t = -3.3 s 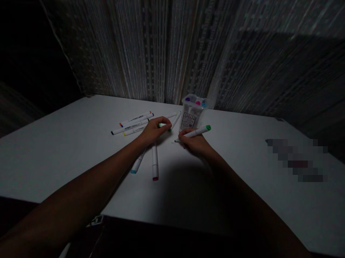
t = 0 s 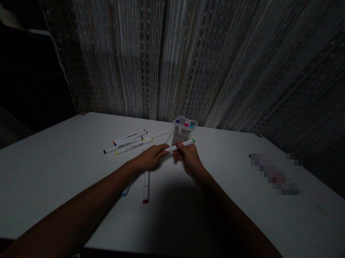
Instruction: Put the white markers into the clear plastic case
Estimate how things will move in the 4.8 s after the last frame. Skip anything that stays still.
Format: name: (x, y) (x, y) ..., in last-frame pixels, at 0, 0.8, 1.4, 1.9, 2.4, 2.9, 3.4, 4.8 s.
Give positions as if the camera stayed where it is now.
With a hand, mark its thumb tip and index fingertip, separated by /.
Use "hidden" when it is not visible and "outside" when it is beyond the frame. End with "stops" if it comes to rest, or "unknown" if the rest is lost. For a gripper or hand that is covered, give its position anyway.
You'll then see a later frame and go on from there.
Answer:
white marker with bright green ends: (179, 146) (180, 145) (180, 145) (181, 144) (184, 143) (169, 148) stops
left hand: (169, 152)/(171, 155) (171, 152)/(173, 152) (173, 151)/(174, 154) (173, 151)/(176, 153) (170, 144)/(168, 153) (170, 145)/(167, 146) (169, 144)/(171, 148) (169, 144)/(166, 150)
right hand: (176, 141)/(174, 147) (177, 139)/(176, 147) (175, 140)/(175, 147) (176, 139)/(177, 151) (183, 137)/(180, 141) (166, 152)/(163, 155) (167, 150)/(166, 149) (166, 149)/(164, 151)

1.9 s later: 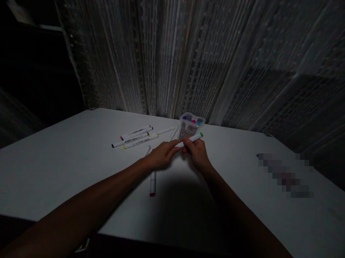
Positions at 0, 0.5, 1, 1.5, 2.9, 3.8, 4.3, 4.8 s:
white marker with bright green ends: (188, 141) (191, 140) (176, 145) (176, 146) (174, 145) (180, 153) (176, 156) (179, 147)
left hand: (180, 148)/(182, 150) (177, 141)/(174, 149) (177, 142)/(174, 143) (176, 141)/(178, 145) (176, 140)/(173, 146) (175, 158)/(177, 155) (178, 157)/(176, 157) (175, 151)/(180, 148)
right hand: (183, 136)/(184, 147) (190, 134)/(188, 138) (172, 149)/(170, 152) (174, 147)/(172, 146) (173, 146)/(171, 147) (182, 155)/(182, 155) (181, 159)/(180, 157) (184, 151)/(182, 148)

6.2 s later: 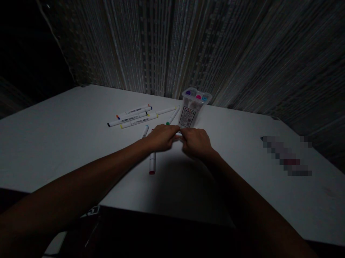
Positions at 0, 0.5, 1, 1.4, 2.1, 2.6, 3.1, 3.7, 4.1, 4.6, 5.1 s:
white marker with bright green ends: (179, 133) (180, 133) (179, 133) (179, 134) (179, 135) (178, 134) (179, 133) (180, 133) (181, 135) (180, 129) (173, 107)
left hand: (178, 137)/(177, 134) (178, 138)/(177, 135) (180, 137)/(176, 135) (178, 137)/(175, 136) (177, 137)/(175, 137) (177, 136)/(174, 136) (177, 135)/(172, 136) (177, 135)/(173, 137) (177, 138)/(176, 135) (169, 117)/(169, 118) (168, 96)/(167, 104)
right hand: (183, 138)/(182, 136) (183, 138)/(182, 136) (180, 137)/(182, 137) (179, 138)/(180, 138) (179, 140)/(179, 139) (178, 139)/(179, 138) (177, 138)/(181, 137) (177, 138)/(181, 137) (178, 137)/(183, 137) (185, 132)/(183, 130) (177, 119)/(171, 117)

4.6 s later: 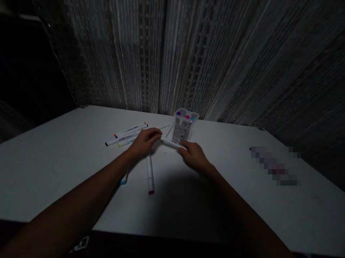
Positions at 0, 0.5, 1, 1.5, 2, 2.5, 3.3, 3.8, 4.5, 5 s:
white marker with bright green ends: (174, 145) (167, 125) (161, 131) (158, 132) (210, 90) (191, 106) (174, 129) stops
white marker with dark green ends: (169, 130) (169, 130) (169, 130) (169, 130) (169, 130) (169, 130) (169, 134) (166, 128) (168, 114) (165, 111)
clear plastic marker case: (183, 126) (183, 126) (183, 126) (183, 126) (183, 126) (183, 126) (183, 126) (183, 130) (181, 132) (173, 134)
white marker with light blue ends: (128, 168) (128, 168) (128, 168) (128, 168) (128, 168) (128, 168) (159, 152) stops
left hand: (163, 136)/(163, 135) (161, 118)/(160, 124) (152, 122)/(151, 125) (158, 124)/(156, 129) (157, 129)/(156, 133) (146, 140)/(145, 136) (168, 141)/(163, 139) (164, 127)/(160, 131) (157, 120)/(154, 119) (157, 121)/(154, 118)
right hand: (178, 148)/(177, 145) (169, 137)/(164, 135) (175, 138)/(176, 141) (165, 145)/(166, 148) (195, 102)/(191, 108) (187, 112)/(186, 114) (195, 132)/(194, 131) (178, 142)/(187, 133) (176, 143)/(182, 135) (171, 146)/(176, 136)

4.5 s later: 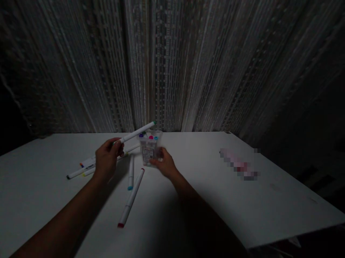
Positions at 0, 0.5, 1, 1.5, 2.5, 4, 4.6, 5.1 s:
white marker with dark green ends: (135, 133) (130, 131) (121, 134) (132, 140) (130, 151) (134, 149) stops
clear plastic marker case: (150, 148) (141, 151) (141, 151) (139, 155) (137, 155) (140, 151) stops
left hand: (121, 141)/(120, 140) (122, 142)/(119, 139) (106, 136)/(104, 134) (135, 133)/(134, 133) (123, 144)/(128, 137) (136, 153)/(135, 150) (125, 146)/(132, 147) (124, 146)/(131, 147)
right hand: (148, 160)/(154, 151) (142, 164)/(148, 153) (142, 165)/(148, 153) (138, 170)/(145, 155) (137, 170)/(145, 154) (141, 165)/(148, 152) stops

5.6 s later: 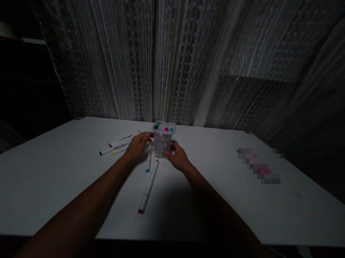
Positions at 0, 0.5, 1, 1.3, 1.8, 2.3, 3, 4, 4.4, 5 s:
left hand: (149, 133)/(154, 136) (149, 133)/(154, 136) (149, 133)/(156, 137) (148, 134)/(154, 136) (146, 133)/(152, 135) (143, 131)/(150, 134) (145, 131)/(150, 135) (149, 144)/(147, 146) (155, 153)/(152, 150) (154, 160)/(149, 160)
right hand: (163, 151)/(167, 141) (163, 151)/(166, 142) (163, 151)/(166, 142) (163, 152)/(167, 142) (163, 152)/(167, 142) (162, 151)/(166, 143) (161, 151)/(165, 143) (162, 151)/(167, 142) (163, 151)/(168, 142) (163, 156)/(169, 148)

